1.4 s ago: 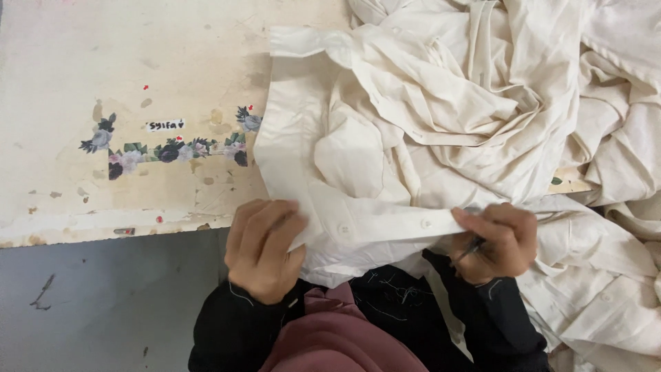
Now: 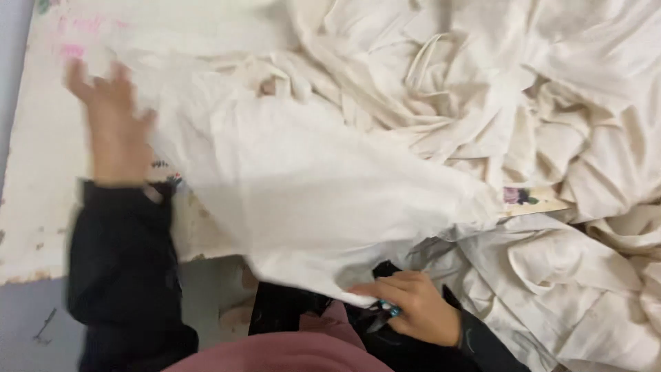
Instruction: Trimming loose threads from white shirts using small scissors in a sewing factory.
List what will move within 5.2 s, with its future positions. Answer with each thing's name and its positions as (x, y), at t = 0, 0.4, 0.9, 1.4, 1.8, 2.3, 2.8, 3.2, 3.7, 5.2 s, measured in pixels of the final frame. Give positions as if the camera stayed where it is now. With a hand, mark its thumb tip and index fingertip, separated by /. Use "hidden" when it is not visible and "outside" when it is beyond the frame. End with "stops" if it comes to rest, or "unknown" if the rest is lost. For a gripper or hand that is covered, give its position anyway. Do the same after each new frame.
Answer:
white button-up shirt: (330, 176) (288, 176) (280, 182) (283, 183) (286, 182) (283, 182) (278, 185) (288, 193) (283, 195) (278, 195)
small black and teal thread scissors: (383, 313) (342, 295) (370, 251) (386, 246) (389, 259) (365, 260) (373, 270) (436, 236) (432, 236) (374, 321)
left hand: (83, 74)/(99, 51) (304, 302)/(302, 244) (314, 274)/(303, 235) (302, 259)/(317, 266) (246, 262)/(259, 256) (267, 250)/(281, 290) (191, 261)/(232, 240) (250, 349)/(233, 355) (205, 280)/(216, 291) (323, 280)/(334, 285)
right hand: (399, 314)/(354, 285) (327, 306)/(309, 278) (335, 268)/(353, 272) (352, 251)/(348, 244) (354, 265)/(355, 267) (342, 276)/(340, 269) (343, 280)/(342, 259) (430, 214)/(417, 206) (399, 236)/(401, 241) (339, 285)/(340, 274)

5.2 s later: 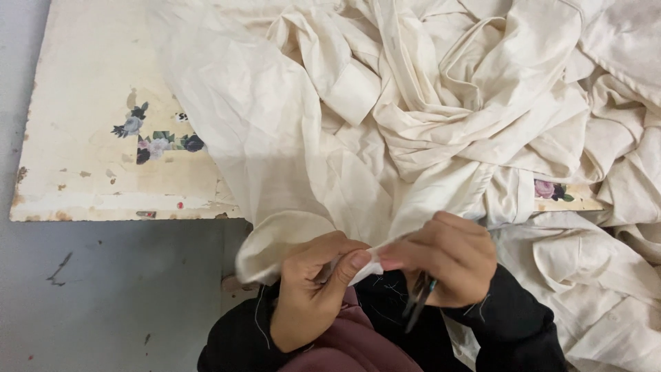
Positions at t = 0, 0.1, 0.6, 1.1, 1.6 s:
small black and teal thread scissors: (419, 300) (424, 290) (411, 249) (420, 255) (461, 211)
left hand: (366, 253)/(374, 260) (364, 254)/(371, 262) (364, 249)/(372, 261) (370, 261)/(371, 265) (303, 250)/(318, 244)
right hand: (383, 260)/(384, 249) (382, 266)/(394, 245) (387, 262)/(401, 246) (403, 260)/(413, 238) (466, 194)/(460, 178)

